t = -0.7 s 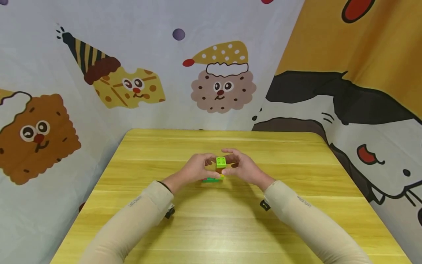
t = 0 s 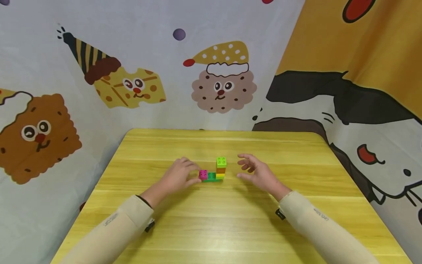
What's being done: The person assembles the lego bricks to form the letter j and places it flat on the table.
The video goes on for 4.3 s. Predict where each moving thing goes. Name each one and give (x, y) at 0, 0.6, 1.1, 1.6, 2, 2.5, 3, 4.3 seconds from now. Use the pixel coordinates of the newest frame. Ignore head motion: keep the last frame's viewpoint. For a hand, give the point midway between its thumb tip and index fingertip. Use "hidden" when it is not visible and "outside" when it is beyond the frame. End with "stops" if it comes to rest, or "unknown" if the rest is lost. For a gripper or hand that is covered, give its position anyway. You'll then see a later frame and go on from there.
right hand: (238, 166) (226, 164) (223, 163) (222, 154) (221, 151) (220, 156) (218, 158) (220, 163)

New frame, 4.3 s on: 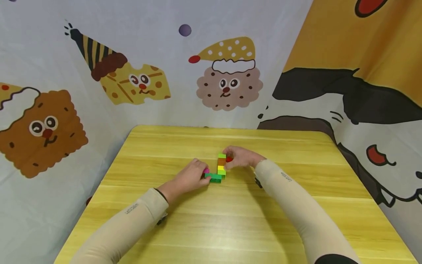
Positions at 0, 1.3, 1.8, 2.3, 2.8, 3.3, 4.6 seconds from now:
small red lego brick: (229, 159) (229, 159) (230, 160) (230, 158) (231, 158) (232, 157) (222, 152)
left hand: (209, 176) (198, 169) (197, 171) stops
right hand: (224, 161) (239, 159) (233, 162) (234, 161) (235, 159) (234, 159) (224, 151)

